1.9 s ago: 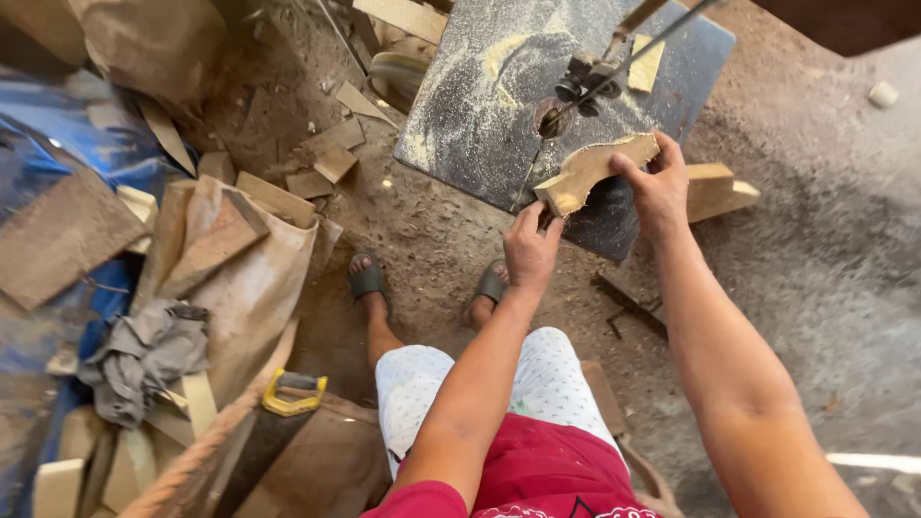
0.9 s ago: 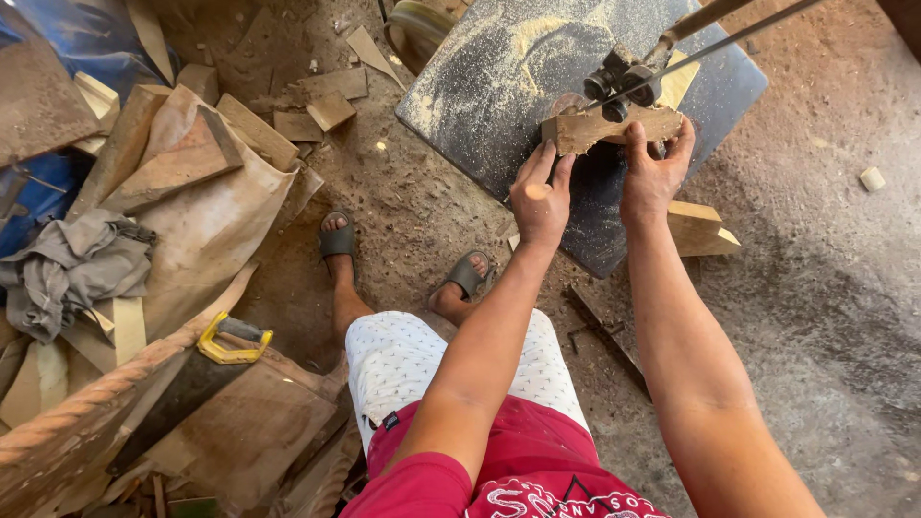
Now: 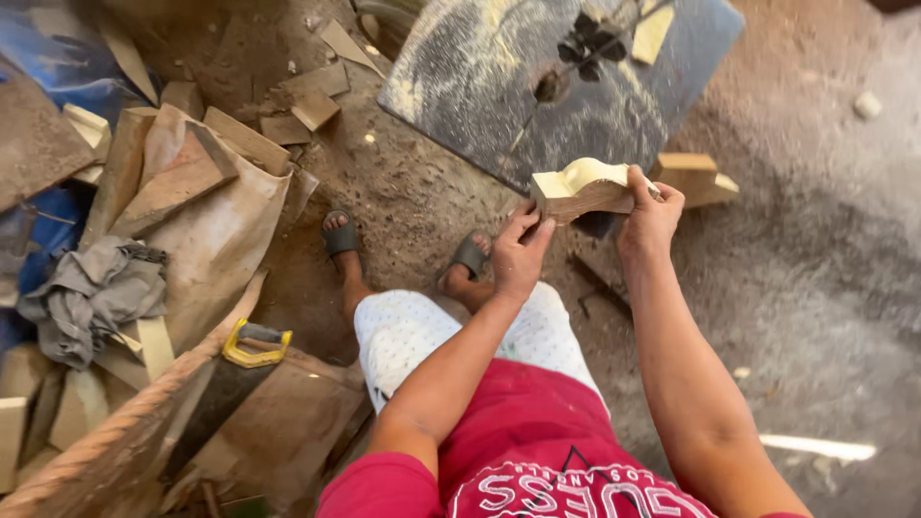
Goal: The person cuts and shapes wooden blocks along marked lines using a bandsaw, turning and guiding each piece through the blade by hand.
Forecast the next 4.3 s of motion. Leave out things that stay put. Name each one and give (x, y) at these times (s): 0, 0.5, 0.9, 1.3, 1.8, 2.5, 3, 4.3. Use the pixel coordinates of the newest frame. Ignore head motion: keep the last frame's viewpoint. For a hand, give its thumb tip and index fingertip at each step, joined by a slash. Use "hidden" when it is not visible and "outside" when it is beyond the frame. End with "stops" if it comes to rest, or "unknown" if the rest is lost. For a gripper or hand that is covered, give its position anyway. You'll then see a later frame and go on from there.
curved wooden furniture leg: (587, 190) (766, 211) outside (740, 112) (706, 113) (692, 108) (676, 131) (656, 141)
left hand: (549, 226)/(539, 216) (676, 226)/(669, 157) (824, 234)/outside (726, 180)/(697, 146) (717, 176)/(681, 132) (692, 168)/(655, 138) (666, 189)/(637, 154) (646, 197)/(623, 159)
right hand: (642, 174)/(656, 183) (849, 229)/(912, 191) outside (704, 179)/(751, 156) (708, 149)/(709, 116) (698, 128)/(699, 105) (679, 151)/(679, 131) (667, 153)/(663, 133)

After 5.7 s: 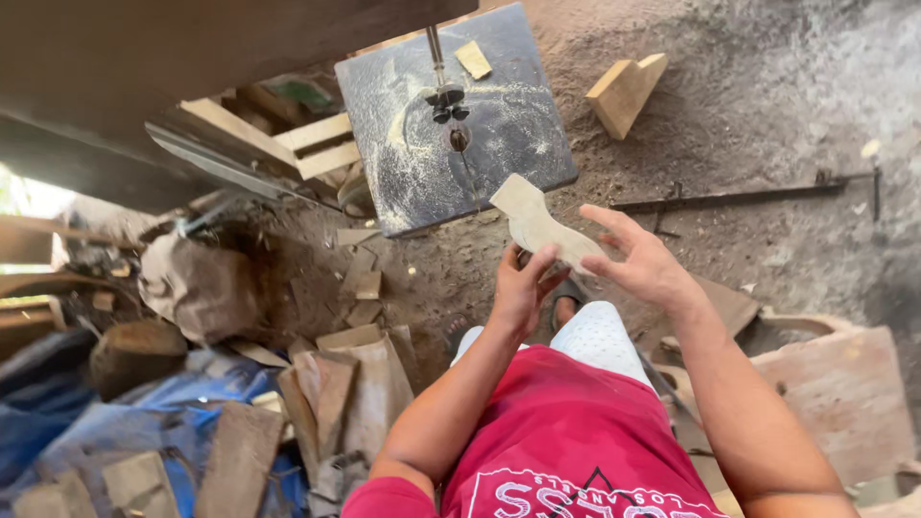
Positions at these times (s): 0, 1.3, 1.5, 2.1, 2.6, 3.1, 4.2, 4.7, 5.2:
curved wooden furniture leg: (544, 227) (499, 207) (498, 208) (499, 210) (500, 208) (502, 208) stops
left hand: (550, 250)/(542, 232) (515, 218)/(499, 222) (513, 220)/(499, 224) (514, 223)/(501, 231) (515, 220)/(500, 230) (518, 222)/(503, 232) (517, 225)/(504, 236) stops
right hand: (586, 256)/(587, 209) (530, 228)/(520, 197) (527, 230)/(520, 200) (527, 235)/(521, 204) (524, 231)/(522, 204) (527, 234)/(526, 202) (526, 236)/(525, 206) stops

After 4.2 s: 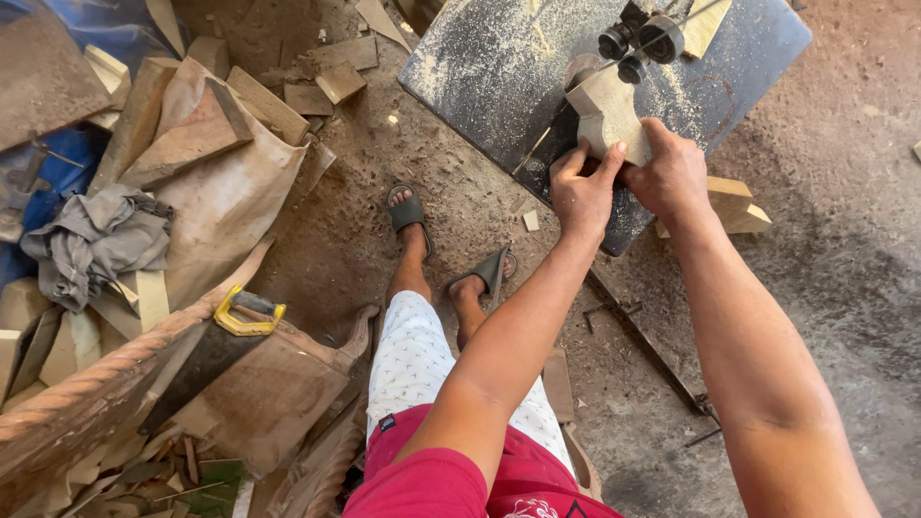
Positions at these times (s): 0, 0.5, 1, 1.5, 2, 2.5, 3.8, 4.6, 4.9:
curved wooden furniture leg: (609, 117) (606, 121) (610, 121) (610, 122) (610, 127) (605, 125) (742, 353) outside outside
left hand: (625, 146)/(587, 144) (620, 156)/(586, 148) (626, 153)/(593, 147) (624, 157)/(588, 148) (625, 159)/(593, 155) (618, 153)/(584, 146) (653, 384)/(660, 302) (632, 514)/(628, 471) outside
right hand: (618, 162)/(642, 124) (617, 169)/(636, 132) (613, 167)/(641, 133) (614, 170)/(640, 135) (610, 171)/(637, 142) (605, 164)/(632, 138) (718, 416)/(779, 379) outside outside

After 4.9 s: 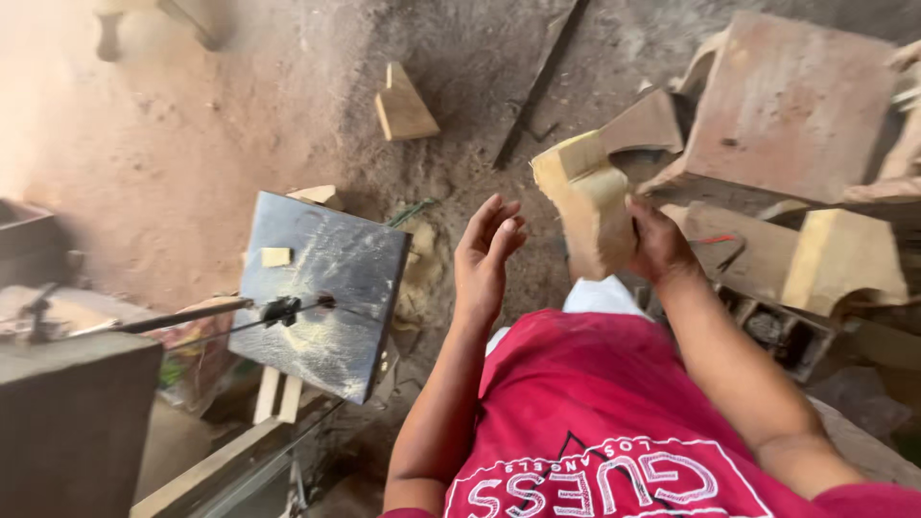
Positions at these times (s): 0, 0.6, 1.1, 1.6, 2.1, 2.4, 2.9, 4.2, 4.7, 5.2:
curved wooden furniture leg: (586, 204) (625, 180) (852, 162) (479, 105) stops
notched triangular wooden block: (403, 107) (403, 107) (403, 107) (403, 107) (403, 107) (403, 107) (403, 107) outside outside outside
thick pale wooden block: (842, 262) (842, 262) (842, 262) (842, 262) (886, 321) (917, 322) (863, 299) hidden hidden hidden
left hand: (507, 225)/(498, 198) (530, 228)/(525, 208) (540, 277)/(531, 265) (531, 258)/(524, 260) (548, 262)/(537, 247) (556, 257)/(547, 245) (546, 257)/(539, 245) (394, 41)/(352, 27) (450, 66)/(420, 81) (431, 123)/(428, 145)
right hand: (623, 203)/(594, 188) (670, 177)/(621, 177) (852, 166)/(806, 163) (742, 263)/(719, 269) (807, 332)/(869, 375) (869, 339)/(911, 376) (872, 332)/(865, 334) unknown

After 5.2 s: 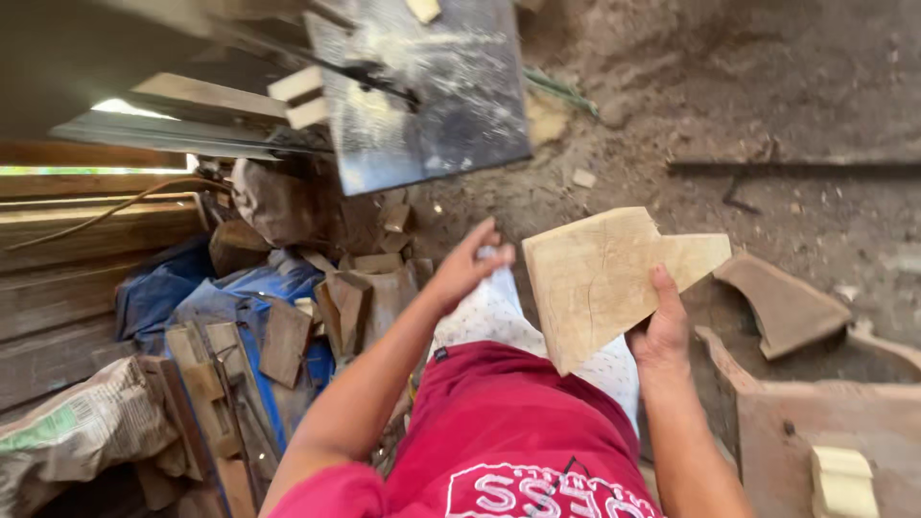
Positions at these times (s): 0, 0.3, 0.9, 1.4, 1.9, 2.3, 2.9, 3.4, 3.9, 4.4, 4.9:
notched triangular wooden block: (607, 281) (507, 225) (474, 140) (453, 127) (415, 106) (400, 86) (382, 87) (358, 82) (346, 85) (338, 75) (313, 83)
left hand: (512, 263)/(509, 239) (494, 300)/(456, 253) (446, 225)/(398, 185) (440, 208)/(389, 167) (417, 187)/(375, 160) (412, 169)/(372, 144) (411, 165)/(373, 143) (407, 161)/(369, 138) (405, 161)/(368, 137) (408, 155)/(377, 130) (397, 155)/(369, 133)
right hand: (656, 273)/(645, 251) (529, 219)/(556, 192) (514, 155)/(545, 120) (496, 101)/(522, 64) (465, 70)/(483, 24) (455, 58)/(482, 7) (455, 56)/outside (444, 47)/outside (445, 52)/(468, 1) (464, 46)/outside (460, 46)/outside

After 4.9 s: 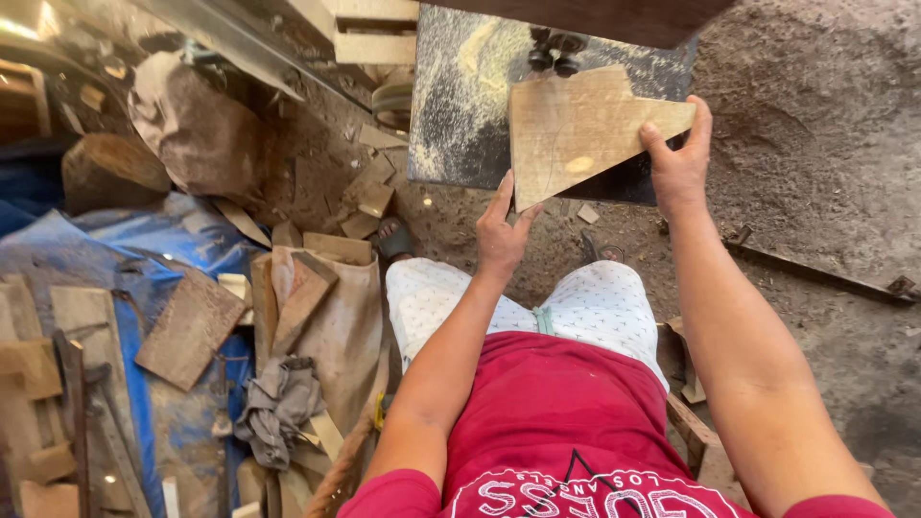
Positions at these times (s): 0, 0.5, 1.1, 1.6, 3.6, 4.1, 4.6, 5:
notched triangular wooden block: (581, 129) (576, 372) (576, 372) (576, 372) (576, 372) (523, 164) (503, 153) (513, 153)
right hand: (648, 133)/(686, 103) (669, 160)/(690, 139) outside outside outside (608, 155)/(663, 120) (594, 131)/(632, 113) (601, 135)/(638, 116)

